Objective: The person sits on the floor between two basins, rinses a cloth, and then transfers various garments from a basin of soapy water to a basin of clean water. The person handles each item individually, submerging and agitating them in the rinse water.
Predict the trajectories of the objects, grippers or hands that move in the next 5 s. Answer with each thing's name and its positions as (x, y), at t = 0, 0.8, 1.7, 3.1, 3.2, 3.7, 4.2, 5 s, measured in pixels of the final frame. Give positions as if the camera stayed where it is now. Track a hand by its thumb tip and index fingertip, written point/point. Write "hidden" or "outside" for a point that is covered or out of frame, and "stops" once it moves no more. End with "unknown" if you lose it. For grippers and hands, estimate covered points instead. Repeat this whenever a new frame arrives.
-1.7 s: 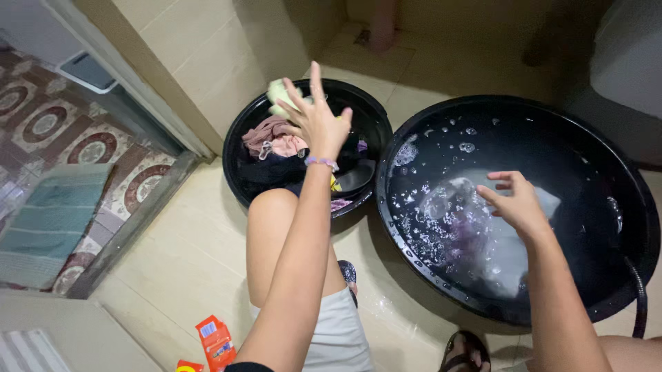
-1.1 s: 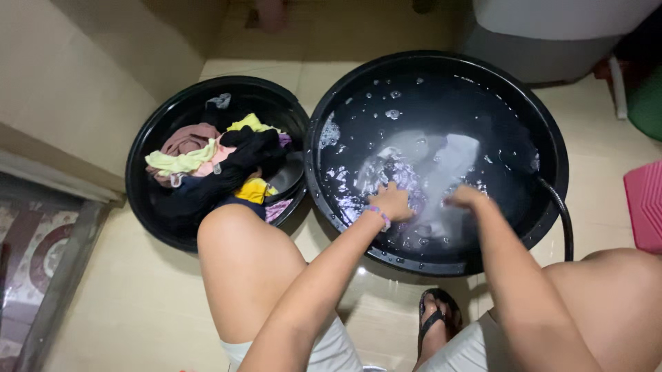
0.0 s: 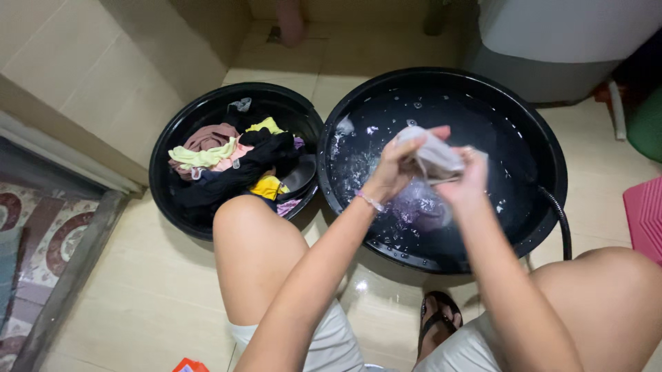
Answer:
light grey garment: (431, 155) (407, 180) (238, 122) (227, 143) stops
white garment with purple trim: (422, 210) (422, 210) (422, 210) (475, 147) (479, 142) (494, 147) (441, 170) (408, 174)
left hand: (418, 142)/(436, 134) (409, 149)/(407, 167) (259, 105)/(212, 104) (464, 187)/(454, 154) (466, 180)/(458, 149) (448, 153)/(454, 129) (435, 127)/(439, 140) (413, 155)/(410, 168)
right hand: (459, 150)/(451, 146) (407, 196)/(409, 185) (433, 166)/(441, 155) (476, 123)/(478, 119) (487, 111)/(483, 114) (556, 130)/(538, 137) (474, 143)/(437, 149) (397, 190)/(406, 182)

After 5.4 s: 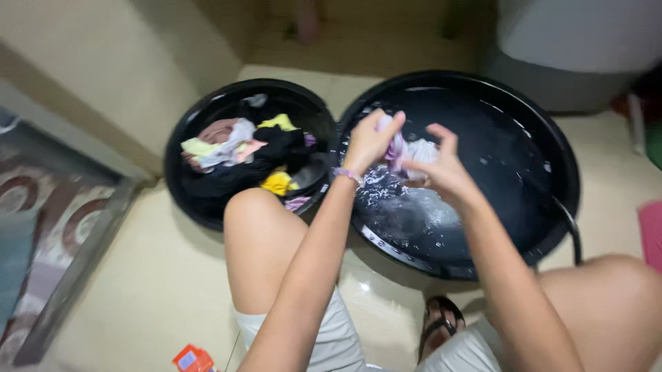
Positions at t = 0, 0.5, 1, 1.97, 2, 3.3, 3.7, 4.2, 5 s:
white garment with purple trim: (404, 151) (229, 148) stops
small white garment: (424, 212) (424, 212) (421, 181) (450, 144) (452, 144) (412, 168) (313, 88) (263, 111) (263, 111)
left hand: (403, 117)/(386, 131) (301, 99)/(277, 84) (408, 177)/(400, 170) (434, 165)/(428, 156) (436, 160)/(430, 150) (419, 153)/(421, 163) (319, 89)/(289, 76) (366, 179)/(347, 162) (364, 182)/(353, 169)
right hand: (405, 164)/(431, 128) (439, 146)/(442, 140) (418, 193)/(439, 174) (471, 122)/(467, 124) (479, 123)/(476, 125) (406, 190)/(408, 183) (416, 159)/(432, 129) (531, 164)/(543, 158) (483, 170)/(509, 160)

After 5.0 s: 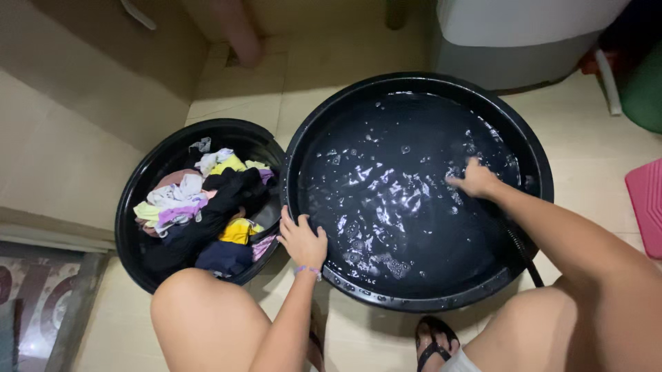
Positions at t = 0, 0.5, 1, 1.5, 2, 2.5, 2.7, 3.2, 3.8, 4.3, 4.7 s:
black shower head with hose: (464, 165) (440, 149) (578, 117) (582, 197) (555, 178) stops
left hand: (320, 228)/(306, 216) (323, 232)/(311, 221) (323, 234)/(311, 225) (324, 233)/(308, 221) (325, 233)/(308, 217) (322, 248)/(304, 250) (324, 249)/(317, 256) (319, 245)/(313, 253) (319, 238)/(320, 244) (318, 234)/(318, 244) (317, 229)/(318, 239)
right hand: (450, 180)/(475, 163) (457, 173)/(474, 162) (585, 159)/(601, 167) (561, 220)/(565, 220) (545, 229)/(539, 216) (513, 246)/(553, 255) (506, 235)/(507, 241) (514, 246)/(520, 237) (544, 204)/(554, 211) (551, 210)/(563, 212) (555, 208)/(565, 212)

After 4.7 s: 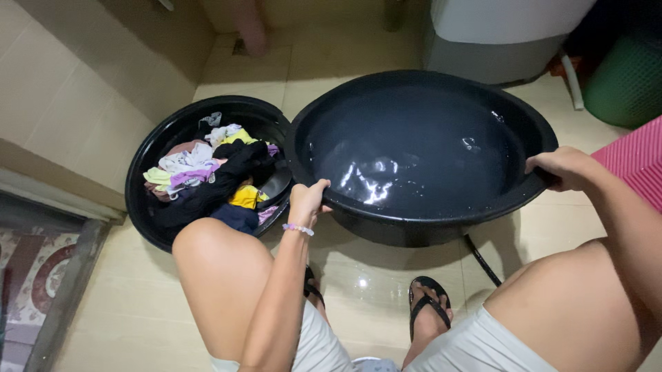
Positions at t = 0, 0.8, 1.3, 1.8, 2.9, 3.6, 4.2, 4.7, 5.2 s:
large black basin: (420, 157) (419, 158) (416, 159) (417, 155) (416, 148) (417, 143) (416, 138) (414, 135) (415, 132)
left hand: (327, 179)/(326, 190) (325, 172)/(326, 182) (322, 165)/(323, 177) (311, 156)/(323, 164) (309, 151)/(319, 153) (306, 135)/(315, 139) (300, 125)/(312, 130) (298, 121)/(310, 123) (295, 112)/(307, 117)
right hand: (528, 168)/(536, 172) (528, 157)/(540, 164) (531, 133)/(547, 158) (541, 110)/(556, 149) (563, 79)/(561, 123) (576, 70)/(563, 99) (575, 64)/(554, 78) (565, 59)/(546, 69) (569, 51)/(549, 62)

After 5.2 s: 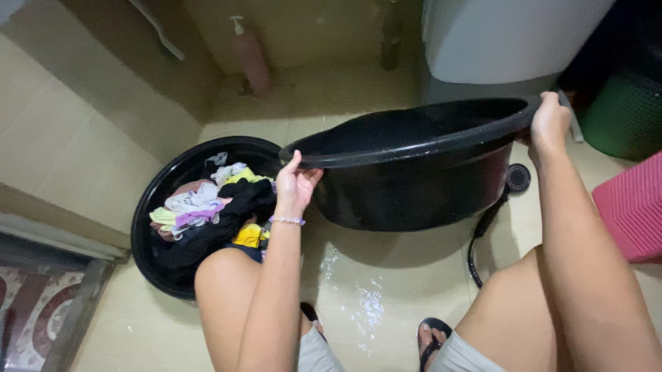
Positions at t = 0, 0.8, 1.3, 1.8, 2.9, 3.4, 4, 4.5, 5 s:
large black basin: (410, 166) (409, 164) (406, 156) (405, 149) (398, 127) (397, 140) (398, 164) (387, 151) (367, 142)
left hand: (295, 152)/(307, 156) (292, 147)/(301, 153) (285, 144)/(295, 152) (280, 137)/(294, 144) (271, 108)/(283, 116) (288, 82)/(283, 98) (328, 95)/(320, 96) (362, 91)/(353, 85) (365, 99)/(353, 87)
right hand: (546, 93)/(530, 102) (538, 84)/(522, 99) (537, 71)/(519, 94) (543, 62)/(530, 91) (512, 52)/(503, 52) (531, 81)/(515, 95) (478, 225)/(482, 228) (416, 252)/(415, 256) (393, 239)/(387, 248)

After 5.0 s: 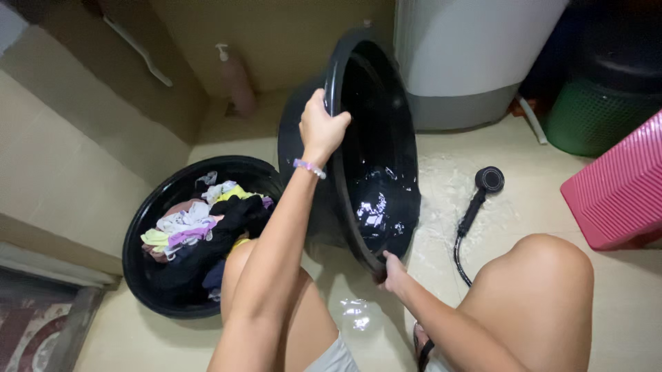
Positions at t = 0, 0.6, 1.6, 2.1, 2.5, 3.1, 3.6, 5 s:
large black basin: (352, 155) (384, 141) (419, 138) (408, 138) (384, 156) (393, 185) (398, 193) (398, 193)
black shower head with hose: (489, 182) (489, 182) (489, 182) (489, 182) (489, 182) (489, 182) (489, 182) (412, 187)
left hand: (344, 114)/(333, 103) (380, 138)/(375, 115) (424, 189)/(428, 152) (350, 143)/(343, 121) (319, 156)/(305, 142) (317, 212)/(300, 220) (329, 217)/(320, 197) (403, 315)/(379, 298)
right hand: (384, 249)/(379, 259) (371, 244)/(356, 261) (353, 248)/(348, 257) (371, 246)/(356, 258) (426, 252)/(431, 255) (497, 161)/(516, 163) (497, 210)/(503, 212) (441, 215)/(451, 200)

